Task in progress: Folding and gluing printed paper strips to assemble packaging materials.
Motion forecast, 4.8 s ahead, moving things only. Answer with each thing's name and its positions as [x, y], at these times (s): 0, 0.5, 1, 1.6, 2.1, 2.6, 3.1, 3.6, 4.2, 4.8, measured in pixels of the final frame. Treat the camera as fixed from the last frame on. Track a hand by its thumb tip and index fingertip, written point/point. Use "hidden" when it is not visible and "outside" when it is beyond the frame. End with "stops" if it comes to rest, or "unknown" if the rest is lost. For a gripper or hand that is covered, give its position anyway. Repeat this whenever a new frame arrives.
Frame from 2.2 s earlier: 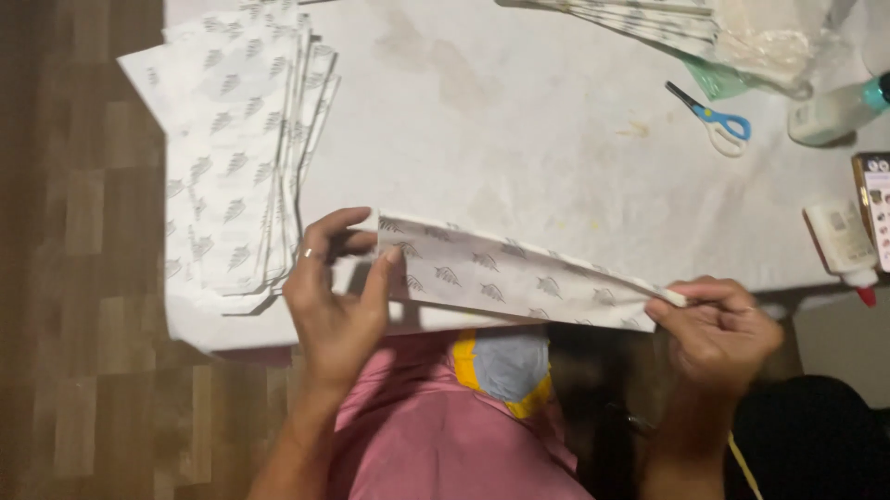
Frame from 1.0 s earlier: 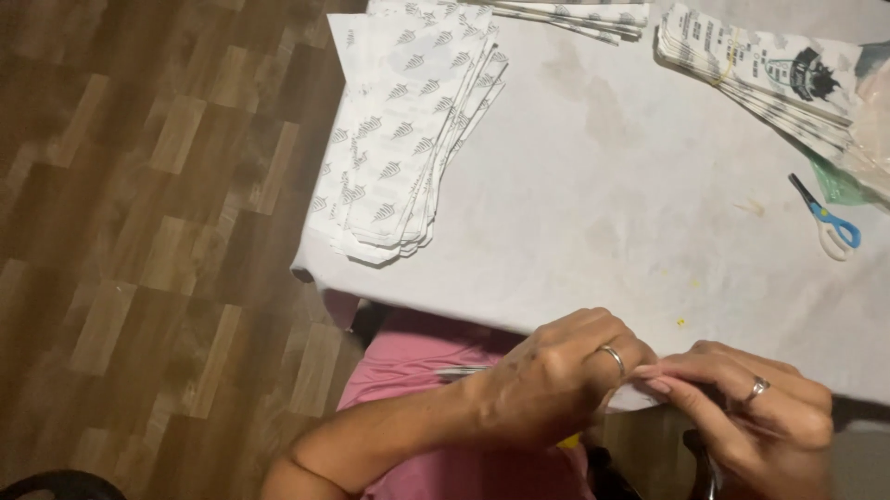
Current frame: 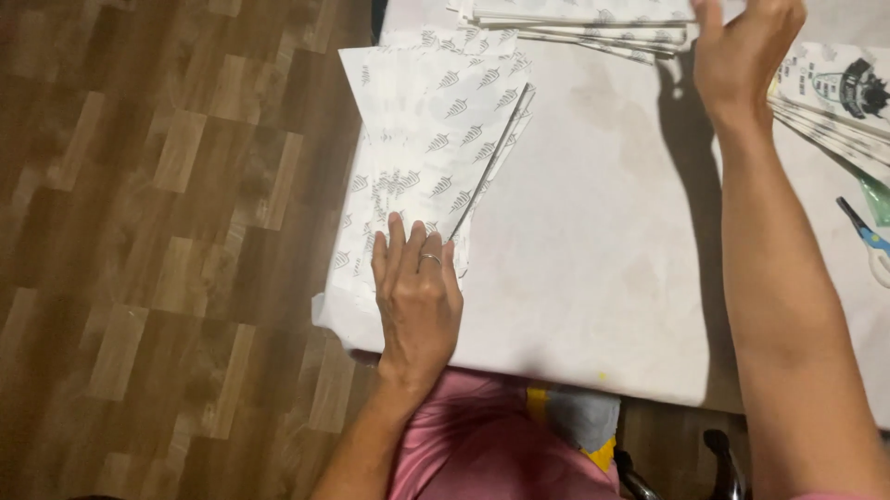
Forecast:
printed paper cone sleeve: hidden [619, 215] [675, 247] [675, 251] [676, 245] [688, 255] [689, 255] [693, 257] [690, 262] [698, 268]
left hand: [449, 247]/[438, 239] [602, 309]/[599, 312] [665, 378]/[659, 353] [686, 388]/[685, 375] [691, 379]/[678, 378] [693, 385]/[677, 387] [694, 383]/[687, 379] [685, 386]/[692, 380] [672, 388]/[682, 385] [696, 408]/[707, 384]

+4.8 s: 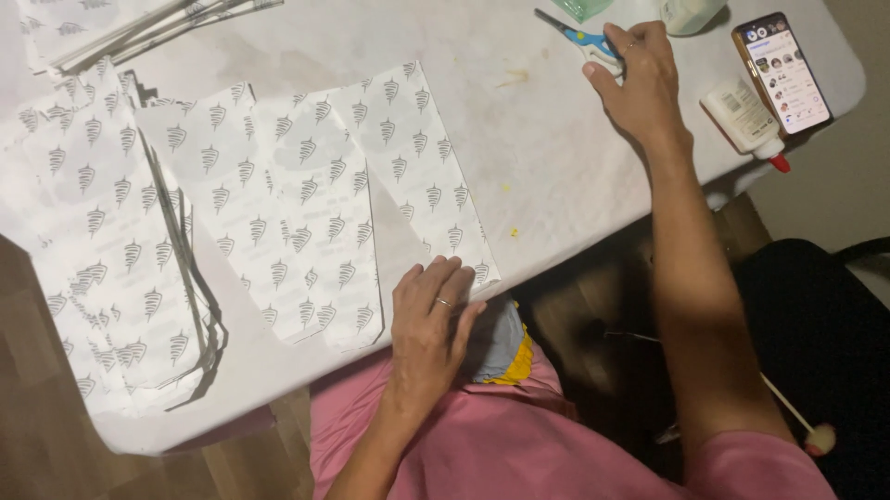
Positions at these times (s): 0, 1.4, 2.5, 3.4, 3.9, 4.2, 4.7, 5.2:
printed paper cone sleeve: [414, 174] [434, 180] [574, 69] [594, 100] stops
printed paper cone sleeve: hidden hidden hidden [381, 175] [522, 138] [527, 129] stops
printed paper cone sleeve: [317, 215] [317, 215] [338, 197] [408, 176] [445, 150] [434, 144] stops
left hand: [478, 298]/[468, 274] [493, 294]/[482, 282] [352, 268]/[342, 250] [413, 261]/[390, 245] [467, 230]/[427, 196] [549, 236]/[542, 219] [572, 243]/[568, 241] [561, 241]/[561, 240]
right hand: [591, 67]/[609, 28] [500, 233]/[504, 227] [574, 175]/[581, 166] [470, 253]/[465, 238] [577, 186]/[573, 165] [588, 196]/[593, 190] [589, 232]/[589, 233] [590, 227]/[594, 222]

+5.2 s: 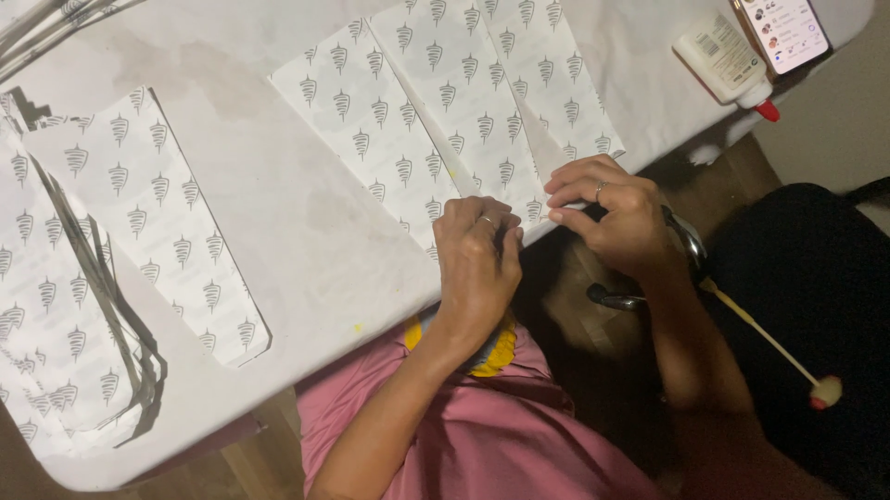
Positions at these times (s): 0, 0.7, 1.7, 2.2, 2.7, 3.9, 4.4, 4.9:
printed paper cone sleeve: [549, 72] [549, 72] [549, 72] [548, 60] [552, 78] [552, 93] stops
printed paper cone sleeve: [460, 107] [451, 107] [459, 96] [462, 96] [463, 96] [480, 115] stops
left hand: [516, 231]/[515, 229] [511, 232]/[513, 225] [518, 221]/[525, 212] [519, 213]/[525, 214] [519, 213]/[527, 209] [459, 264]/[457, 268] [445, 272]/[442, 249] [445, 273]/[445, 249]
right hand: [547, 212]/[550, 206] [529, 194]/[544, 175] [525, 137]/[541, 132] [570, 116]/[609, 96] [585, 132]/[602, 116] [467, 252]/[473, 252] [482, 232]/[473, 211] [458, 219]/[466, 215]

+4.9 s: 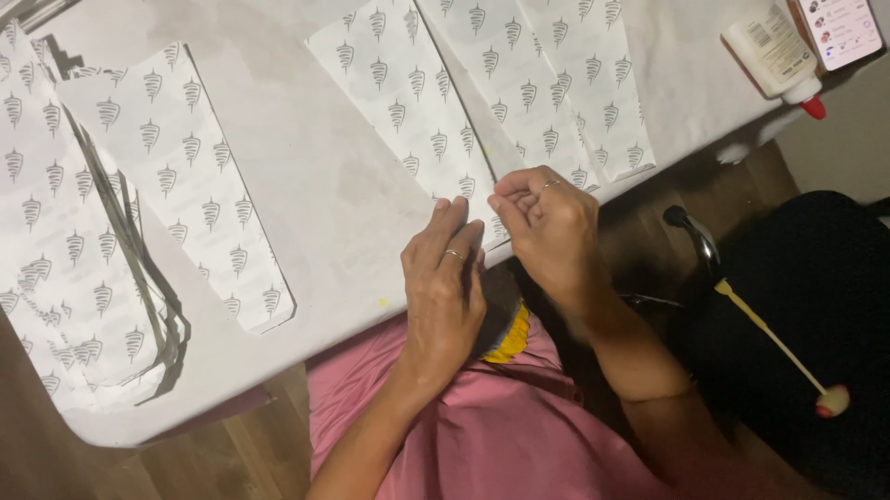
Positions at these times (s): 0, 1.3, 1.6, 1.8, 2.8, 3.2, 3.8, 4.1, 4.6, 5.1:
printed paper cone sleeve: [407, 111] [486, 96] stops
printed paper cone sleeve: [192, 187] [331, 137] [407, 134] [421, 126] [420, 123] [416, 114] [416, 108] [413, 123] stops
printed paper cone sleeve: hidden hidden hidden hidden hidden hidden hidden hidden [56, 215] [158, 186]
left hand: [478, 250]/[480, 226] [374, 239]/[314, 205] [463, 252]/[435, 230] [486, 270]/[470, 254] [477, 247]/[473, 252] [473, 248]/[477, 243] [459, 261]/[473, 244] [195, 261]/[103, 264] [164, 284]/[126, 279] [259, 264]/[262, 272]
right hand: [494, 197]/[503, 193] [430, 236]/[430, 215] [479, 202]/[487, 186] [489, 207]/[497, 196] [486, 237]/[488, 242] [495, 229]/[493, 236] [510, 231]/[499, 238] [513, 230]/[498, 235] [501, 238]/[494, 241] [496, 238]/[490, 240]

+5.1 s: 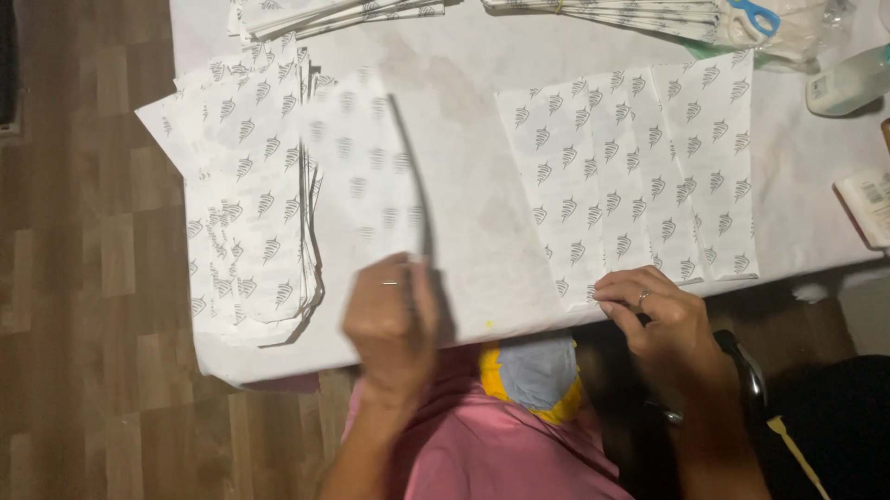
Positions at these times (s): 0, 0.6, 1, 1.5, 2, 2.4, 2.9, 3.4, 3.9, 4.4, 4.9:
printed paper cone sleeve: [559, 187] [575, 184] stops
printed paper cone sleeve: [364, 181] [517, 197] [517, 195] [510, 195] [509, 189] [507, 190] [507, 188] [508, 187] [509, 193] stops
printed paper cone sleeve: hidden hidden hidden hidden hidden hidden hidden hidden hidden [255, 182] [340, 170]
left hand: [411, 263]/[410, 270] [558, 296]/[546, 289] [526, 315]/[528, 306] [535, 313]/[528, 310] [532, 318]/[526, 314] [527, 320]/[525, 315] [529, 308]/[523, 316] [518, 309]/[526, 308] [514, 311]/[524, 304] [304, 249]/[264, 244] [361, 263]/[354, 225]
right hand: [600, 301]/[594, 301] [595, 303]/[593, 301] [584, 304]/[581, 298] [544, 317]/[542, 310] [551, 318]/[544, 315] [553, 320]/[545, 313] [546, 310]/[548, 312] [555, 307]/[552, 306] [544, 319]/[544, 312] stops

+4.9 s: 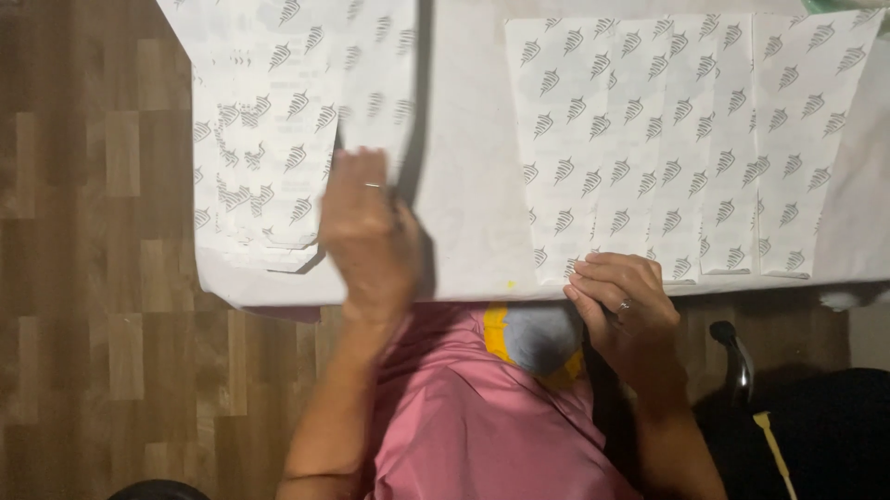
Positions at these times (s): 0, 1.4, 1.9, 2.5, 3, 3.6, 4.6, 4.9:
printed paper cone sleeve: [373, 83] [512, 144] [504, 148] [504, 155] [502, 154] [504, 155] [514, 159] [511, 158]
printed paper cone sleeve: hidden hidden hidden hidden [271, 111] [396, 122] [442, 154] [442, 152]
left hand: [382, 197]/[382, 153] [499, 287]/[497, 285] [500, 280]/[493, 286] [424, 253]/[441, 241] [285, 188]/[285, 191] [422, 232]/[415, 223] [457, 298]/[446, 261] [445, 293]/[440, 271]
right hand: [566, 286]/[568, 282] [512, 286]/[510, 284] [514, 279]/[518, 282] [524, 277]/[522, 279] [523, 279]/[520, 282] [525, 278]/[520, 279] [523, 281]/[514, 271] [455, 296]/[459, 280]

